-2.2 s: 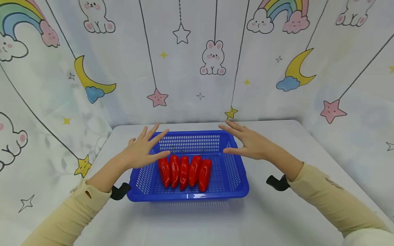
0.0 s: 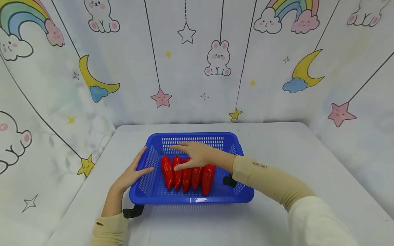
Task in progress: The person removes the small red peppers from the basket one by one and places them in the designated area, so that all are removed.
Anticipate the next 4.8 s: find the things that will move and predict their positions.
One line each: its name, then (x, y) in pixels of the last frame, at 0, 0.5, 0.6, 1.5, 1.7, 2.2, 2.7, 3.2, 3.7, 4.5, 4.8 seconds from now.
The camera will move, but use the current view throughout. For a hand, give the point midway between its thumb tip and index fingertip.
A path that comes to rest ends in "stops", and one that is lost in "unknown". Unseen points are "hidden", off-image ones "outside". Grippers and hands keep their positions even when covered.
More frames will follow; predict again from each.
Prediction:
small red pepper: (167, 172) (167, 172) (167, 172) (167, 172) (167, 172) (167, 172) (165, 172) (165, 171) (166, 165) (176, 153) (184, 151)
right hand: (174, 158) (168, 160) (167, 161) (160, 168) (160, 169) (159, 172) (159, 175) (160, 173) (161, 165) (171, 156) (179, 153)

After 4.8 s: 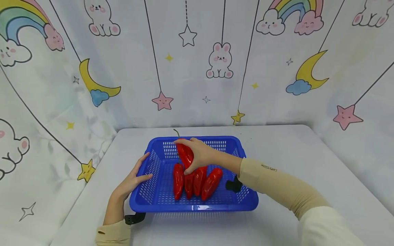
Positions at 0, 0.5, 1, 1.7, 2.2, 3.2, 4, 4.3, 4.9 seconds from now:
small red pepper: (185, 156) (200, 153) (212, 149) (228, 146) (237, 147) (255, 149) (261, 150) (260, 152) (259, 156)
right hand: (180, 158) (195, 154) (208, 152) (224, 147) (232, 146) (253, 147) (258, 149) (258, 150) (257, 155)

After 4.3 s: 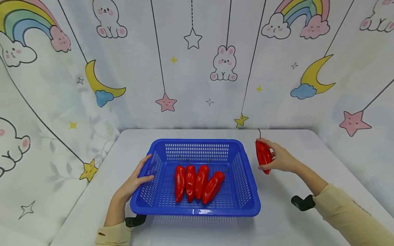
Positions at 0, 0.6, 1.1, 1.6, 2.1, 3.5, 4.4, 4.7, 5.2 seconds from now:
small red pepper: (263, 156) (263, 160) (262, 166) (261, 169) stops
right hand: (261, 154) (260, 159) (259, 162) (259, 166) (258, 169) (259, 170) (263, 159) (265, 154) (262, 147)

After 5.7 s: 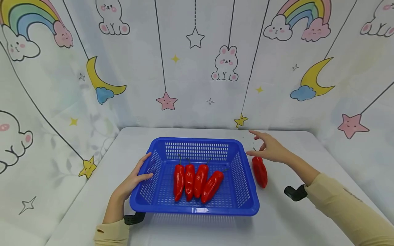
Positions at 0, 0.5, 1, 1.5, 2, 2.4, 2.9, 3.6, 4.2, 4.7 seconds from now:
right hand: (251, 142) (239, 139) (226, 138) (212, 137) (199, 142) (192, 144) (184, 149) (175, 159) (172, 166) (171, 170)

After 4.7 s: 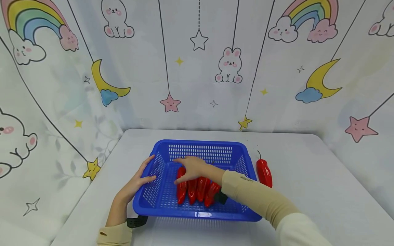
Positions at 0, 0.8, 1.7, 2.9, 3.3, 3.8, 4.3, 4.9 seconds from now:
small red pepper: (182, 186) (182, 186) (177, 183) (187, 164) (197, 156) (216, 153) (229, 154) (243, 154)
right hand: (175, 173) (174, 181) (170, 184) (182, 166) (192, 158) (210, 150) (223, 148) (238, 148)

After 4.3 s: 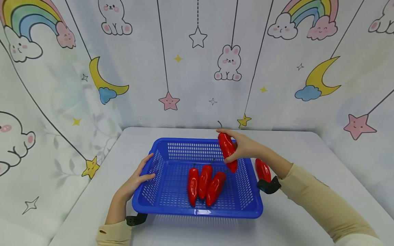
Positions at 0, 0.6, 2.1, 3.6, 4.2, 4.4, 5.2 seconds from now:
small red pepper: (228, 152) (242, 152) (271, 154) (272, 169) (268, 171) stops
right hand: (223, 146) (237, 146) (268, 149) (270, 165) (268, 164) (268, 161) (268, 151)

